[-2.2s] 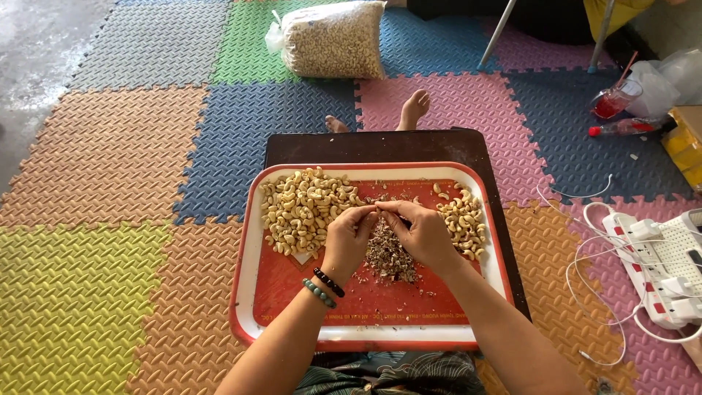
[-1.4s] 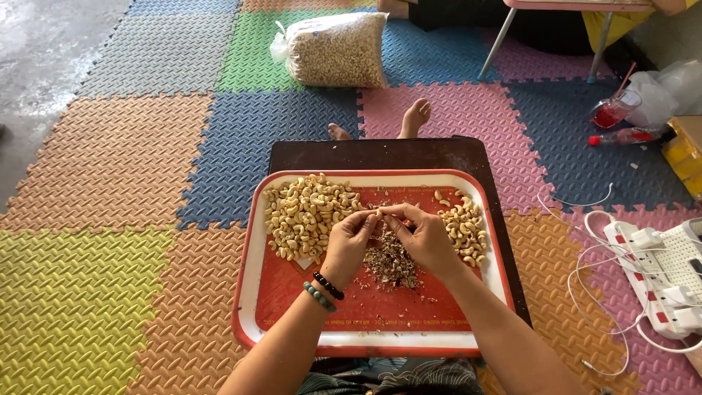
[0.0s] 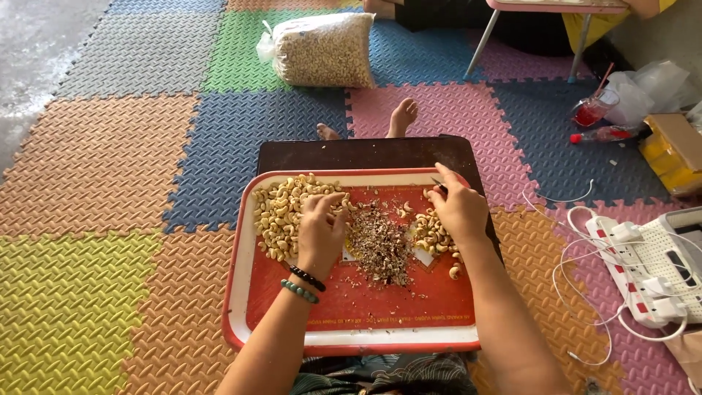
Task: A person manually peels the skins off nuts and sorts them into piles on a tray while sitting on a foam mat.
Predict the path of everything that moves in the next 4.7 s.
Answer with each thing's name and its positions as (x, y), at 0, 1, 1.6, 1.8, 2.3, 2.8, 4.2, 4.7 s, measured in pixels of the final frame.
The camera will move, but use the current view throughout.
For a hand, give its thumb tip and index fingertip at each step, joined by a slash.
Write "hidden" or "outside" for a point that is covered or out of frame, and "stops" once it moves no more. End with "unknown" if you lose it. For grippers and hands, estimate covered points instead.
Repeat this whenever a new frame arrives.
small black-handled peeling knife: (442, 187) (394, 216) (404, 214) (407, 212) (417, 205) (395, 222) stops
left hand: (344, 209)/(342, 193) (364, 218)/(370, 215) (370, 222)/(375, 216) (372, 222)/(377, 217) (367, 219)/(372, 209) (355, 209)/(361, 202) stops
right hand: (430, 195)/(436, 166) (376, 221)/(376, 190) (378, 221)/(383, 186) (379, 219)/(386, 184) (392, 210)/(400, 176) (374, 216)/(369, 199) (371, 216)/(366, 204) (372, 215)/(366, 205)

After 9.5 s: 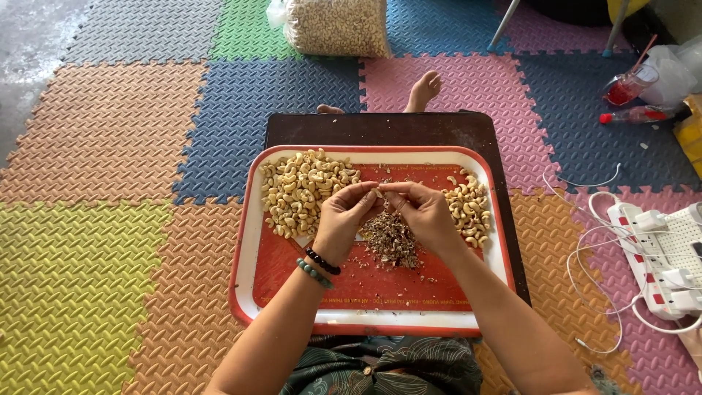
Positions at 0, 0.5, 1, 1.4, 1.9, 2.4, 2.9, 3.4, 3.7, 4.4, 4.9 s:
small black-handled peeling knife: (406, 200) (406, 207) (406, 206) (406, 208) (407, 207) (408, 207) (411, 206) (463, 175) (456, 179) (450, 182) (420, 194)
left hand: (373, 194)/(373, 184) (367, 190)/(369, 183) (368, 192)/(370, 184) (370, 195)/(373, 187) (367, 191)/(370, 183) (372, 196)/(376, 188) (374, 196)/(378, 188) (343, 179)/(342, 167) (372, 199)/(375, 187) (347, 181)/(344, 168) (371, 198)/(374, 187)
right hand: (389, 196)/(382, 190) (382, 200)/(376, 186) (383, 200)/(376, 187) (383, 201)/(376, 195) (383, 200)/(378, 186) (384, 201)/(378, 192) (387, 197)/(380, 189) (452, 184)/(458, 154) (432, 186)/(447, 149) (431, 179)/(433, 147) (410, 207)/(404, 168)

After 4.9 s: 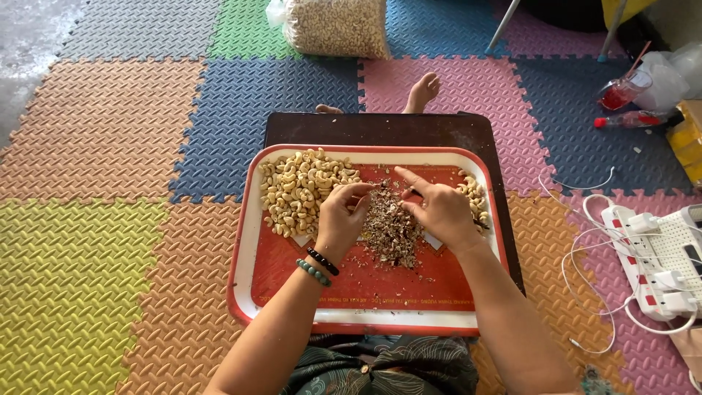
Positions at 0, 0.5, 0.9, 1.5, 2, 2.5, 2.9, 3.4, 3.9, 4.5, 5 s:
small black-handled peeling knife: (417, 194) (412, 197) (416, 196) (409, 209) (409, 209) (407, 210) (407, 210) (408, 211) (415, 200) (479, 168) (428, 194)
cashew nut: hidden (385, 200) (379, 193) (373, 191) (376, 192) (376, 196) (377, 196) (378, 197) (387, 199) hidden hidden
left hand: (368, 198)/(372, 187) (382, 206)/(380, 181) (376, 195)/(378, 183) (369, 191)/(373, 184) (373, 198)/(374, 185) (373, 198)/(376, 190) (372, 200)/(377, 195) (373, 200)/(378, 193) (386, 204)/(391, 192) (356, 191)/(364, 176) (380, 204)/(384, 186)
right hand: (407, 206)/(401, 168) (387, 204)/(397, 160) (395, 191)/(397, 164) (388, 204)/(380, 188) (388, 203)/(378, 185) (388, 205)/(379, 188) (389, 202)/(378, 191) (386, 205)/(379, 191) (389, 204)/(393, 171) (469, 171)/(475, 140) (397, 204)/(408, 159)

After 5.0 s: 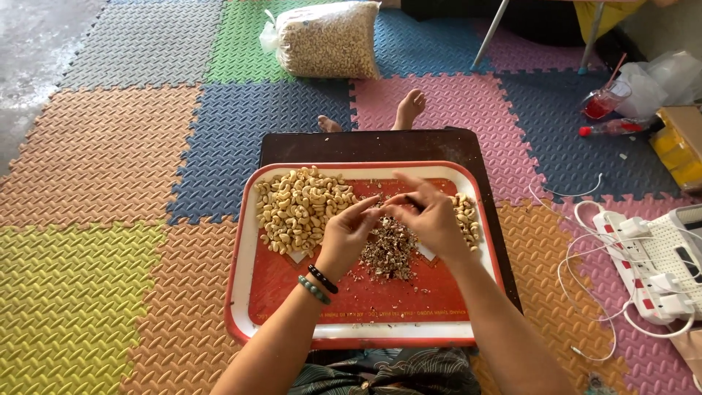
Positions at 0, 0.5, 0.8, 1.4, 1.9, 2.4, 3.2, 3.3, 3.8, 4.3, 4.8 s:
small black-handled peeling knife: (417, 204) (409, 211) (396, 216) (397, 219) (398, 219) (399, 217) (395, 222) (395, 222) (395, 223) (413, 206) (428, 193)
cashew nut: (382, 207) (366, 203) (368, 204) (368, 207) (370, 207) (368, 207) (369, 208) (368, 207) (367, 209) hidden hidden
left hand: (371, 215)/(374, 198) (361, 206)/(362, 194) (366, 211)/(364, 195) (366, 215)/(364, 195) (368, 217)/(366, 200) (370, 216)/(363, 196) (372, 217)/(365, 197) (373, 218)/(366, 198) (371, 221)/(366, 204) (364, 220)/(360, 204) (362, 219)/(366, 204)
right hand: (387, 215)/(396, 171) (393, 200)/(384, 183) (375, 214)/(369, 197) (376, 218)/(369, 197) (379, 209)/(371, 202) (380, 214)/(372, 199) (376, 216)/(368, 203) (376, 216)/(370, 206) (376, 219)/(368, 207) (388, 200)/(383, 191) (415, 204)/(415, 167)

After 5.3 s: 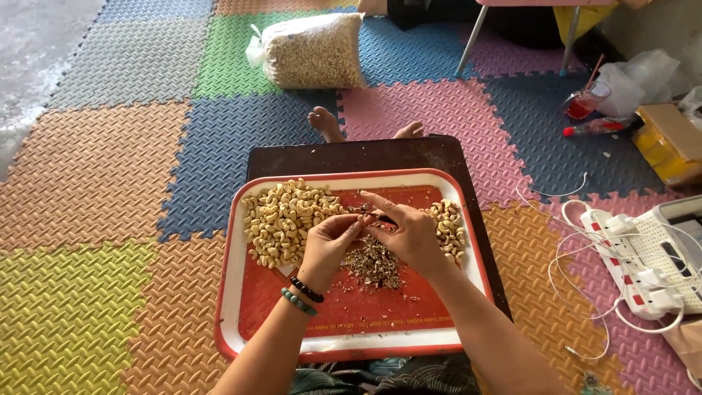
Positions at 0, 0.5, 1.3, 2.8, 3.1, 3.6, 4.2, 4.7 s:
small black-handled peeling knife: (385, 219) (393, 215) (395, 217) (387, 220) (385, 227) (386, 223) (406, 192) (385, 222)
cashew nut: (363, 219) (364, 225) (353, 210) stops
left hand: (356, 225)/(357, 217) (366, 232)/(363, 218) (350, 216)/(352, 203) (358, 223)/(355, 214) stops
right hand: (368, 231)/(366, 192) (365, 225)/(376, 178) (376, 208)/(370, 188) (370, 215)/(361, 205) (366, 221)/(357, 211) (368, 218)/(360, 210) (393, 189)/(387, 174) (365, 222)/(358, 210)

